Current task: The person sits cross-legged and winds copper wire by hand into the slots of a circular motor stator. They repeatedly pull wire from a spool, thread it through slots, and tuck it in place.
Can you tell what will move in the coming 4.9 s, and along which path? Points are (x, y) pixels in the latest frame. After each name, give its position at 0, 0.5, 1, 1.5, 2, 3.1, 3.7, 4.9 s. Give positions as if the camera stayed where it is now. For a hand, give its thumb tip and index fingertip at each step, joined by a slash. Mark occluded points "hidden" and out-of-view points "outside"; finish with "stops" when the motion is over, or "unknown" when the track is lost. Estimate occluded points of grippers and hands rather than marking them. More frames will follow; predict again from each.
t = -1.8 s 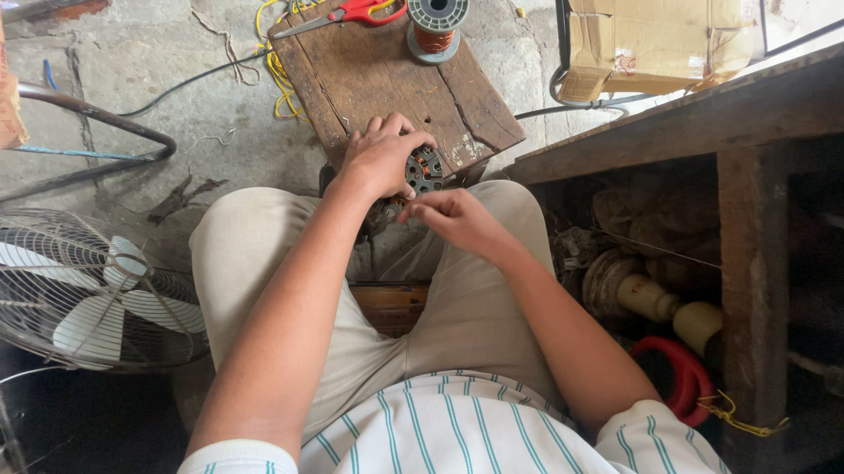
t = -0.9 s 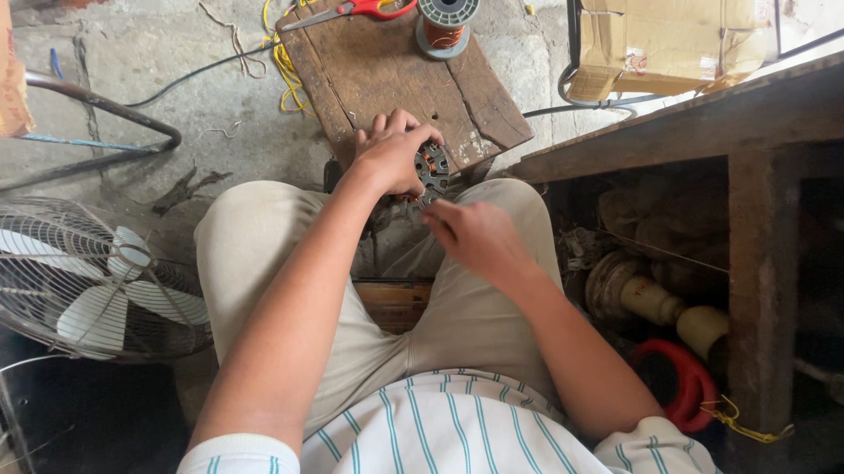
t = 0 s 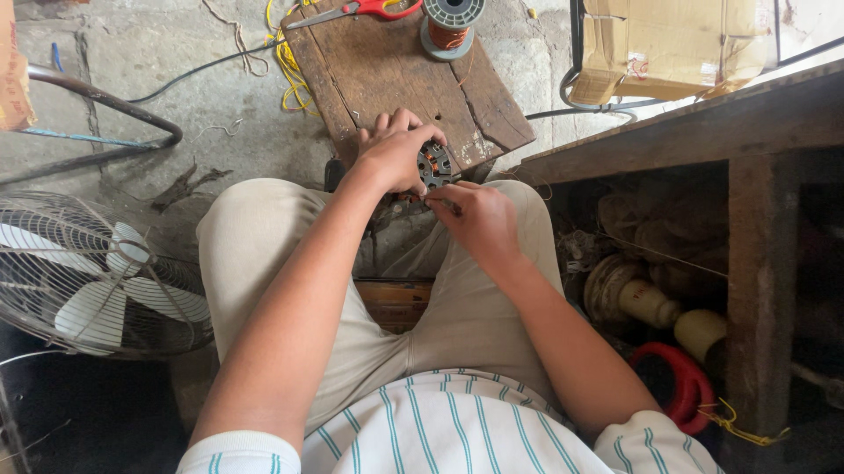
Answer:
thin copper wire strand: (427, 198) (442, 175) (441, 174) (449, 195) (458, 196) (438, 210) (445, 217) (445, 178)
right hand: (431, 207)/(430, 198) (445, 180)/(448, 172) (440, 174)/(459, 179) (455, 198)/(469, 197) (459, 204)/(468, 203) (449, 221)/(438, 216) (453, 218)/(444, 220) (447, 175)/(440, 189)

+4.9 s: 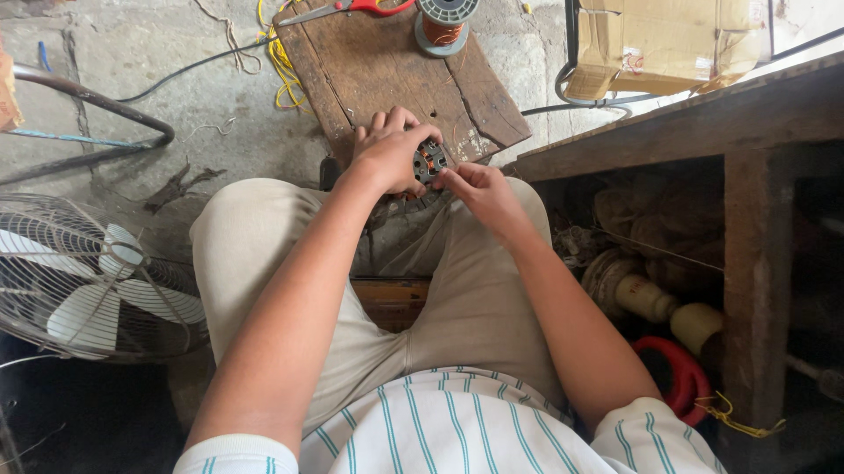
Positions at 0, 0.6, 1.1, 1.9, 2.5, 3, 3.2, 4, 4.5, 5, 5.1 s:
thin copper wire strand: (439, 175) (454, 197) (434, 204) (430, 209) (427, 200) (432, 180) (433, 177) (442, 183) (447, 163) (452, 160) (445, 168)
left hand: (419, 196)/(435, 140) (418, 194)/(435, 141) (421, 194)/(435, 140) (421, 194)/(434, 140) (422, 193)/(435, 140) (416, 179)/(436, 138) (392, 170)/(432, 133) (471, 128)/(500, 109) (416, 123)/(431, 80) (438, 198)/(435, 121) (426, 212)/(447, 139)
right hand: (441, 173)/(435, 186) (459, 201)/(470, 207) (441, 207)/(444, 209) (445, 219)/(433, 216) (432, 197)/(422, 203) (444, 180)/(427, 183) (445, 179)/(425, 180) (443, 195)/(428, 192) (460, 170)/(438, 165) (461, 164)/(439, 162) (455, 170)/(435, 172)

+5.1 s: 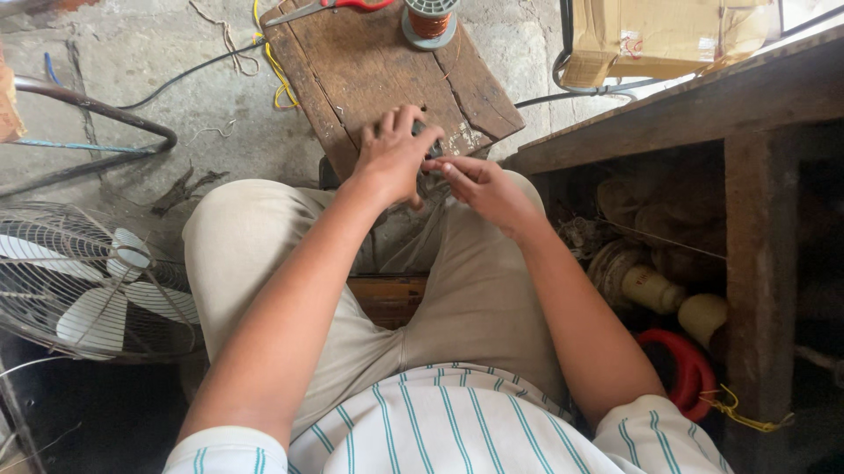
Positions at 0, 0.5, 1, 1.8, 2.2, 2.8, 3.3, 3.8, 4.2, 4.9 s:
thin copper wire strand: (434, 165) (448, 160) (445, 193) (418, 220) (419, 208) (428, 167) (452, 200) (437, 195) (409, 214) (419, 210)
left hand: (418, 209)/(436, 136) (421, 187)/(441, 141) (416, 185)/(438, 143) (407, 172)/(439, 142) (404, 172)/(439, 143) (414, 190)/(441, 142) (417, 186)/(439, 142) (412, 176)/(439, 145) (404, 170)/(439, 146) (408, 167)/(438, 146)
right hand: (443, 167)/(424, 169) (450, 170)/(439, 186) (445, 195)/(458, 203) (443, 237)/(421, 217) (430, 220)/(421, 212) (440, 172)/(419, 171) (456, 203)/(458, 206) (439, 201)/(441, 206) (412, 219)/(406, 213) (427, 219)/(421, 213)

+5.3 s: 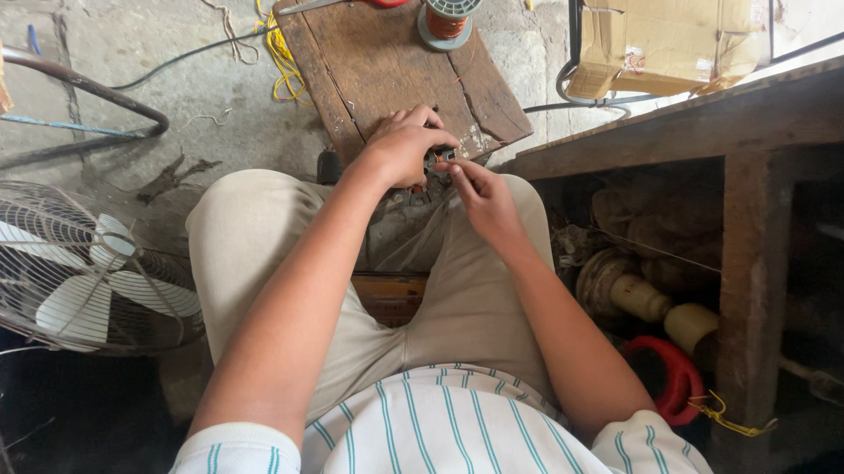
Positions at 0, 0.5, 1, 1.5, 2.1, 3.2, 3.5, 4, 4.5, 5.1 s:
thin copper wire strand: (444, 165) (465, 198) (440, 196) (426, 212) (439, 171) (443, 196) (423, 208) (428, 209) (437, 176) (461, 164)
left hand: (421, 187)/(452, 144) (429, 186)/(453, 145) (427, 182)/(451, 144) (428, 181)/(453, 144) (436, 179)/(455, 142) (432, 186)/(454, 145) (430, 185)/(453, 146) (429, 183)/(451, 145) (427, 182)/(455, 144) (434, 179)/(451, 136)
right hand: (453, 169)/(439, 165) (466, 201)/(471, 206) (442, 209)/(441, 211) (452, 229)/(435, 216) (445, 177)/(430, 178) (449, 206)/(450, 206) (421, 214)/(422, 213) (440, 221)/(428, 213) (439, 186)/(443, 186) (461, 166)/(472, 163)

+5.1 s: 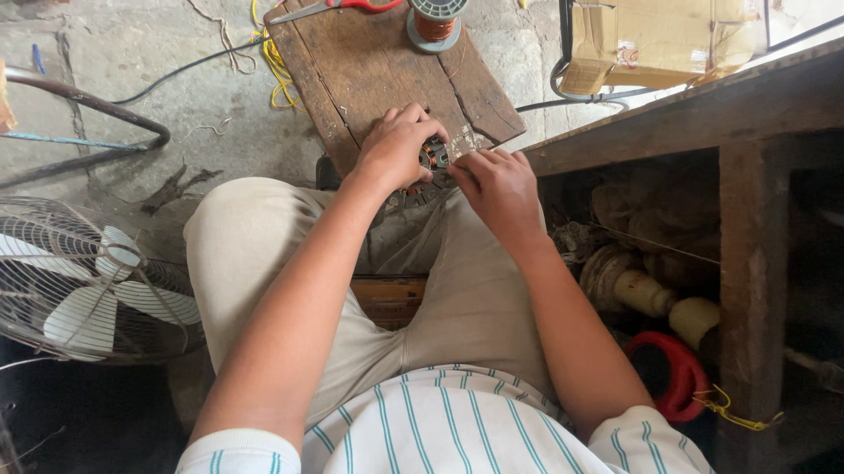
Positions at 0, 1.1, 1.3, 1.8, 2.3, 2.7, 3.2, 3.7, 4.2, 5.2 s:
thin copper wire strand: (451, 166) (462, 150) (467, 145) (471, 205) (449, 183) (414, 211) (428, 232) (441, 216) (433, 199) (435, 168)
left hand: (426, 182)/(441, 139) (420, 194)/(446, 140) (421, 195)/(446, 141) (423, 195)/(441, 142) (423, 193)/(442, 140) (421, 184)/(442, 139) (407, 174)/(440, 141) (417, 185)/(439, 142) (412, 176)/(441, 141) (419, 188)/(443, 142)
right hand: (451, 168)/(462, 165) (459, 146)/(478, 161) (465, 144)/(481, 158) (473, 210)/(484, 206) (449, 191)/(451, 192) (399, 191)/(397, 171) (441, 254)/(435, 247) (444, 230)/(441, 218) (438, 201)/(435, 198) (433, 170)/(453, 173)

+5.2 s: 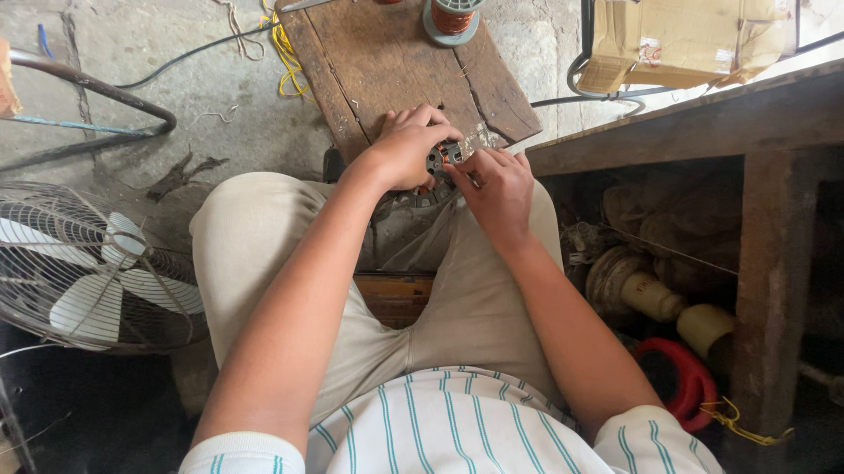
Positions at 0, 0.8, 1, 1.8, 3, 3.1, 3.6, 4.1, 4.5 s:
thin copper wire strand: (448, 166) (516, 194) (549, 202) (640, 247) (617, 257) (584, 255) (469, 193) (462, 193) (443, 207)
right hand: (446, 168)/(466, 172) (526, 198)/(525, 198) (561, 211)/(556, 207) (649, 248)/(649, 248) (631, 248)/(614, 250) (599, 253)/(587, 253) (474, 200)/(476, 192) (465, 203)/(462, 197) (459, 220)/(441, 207)

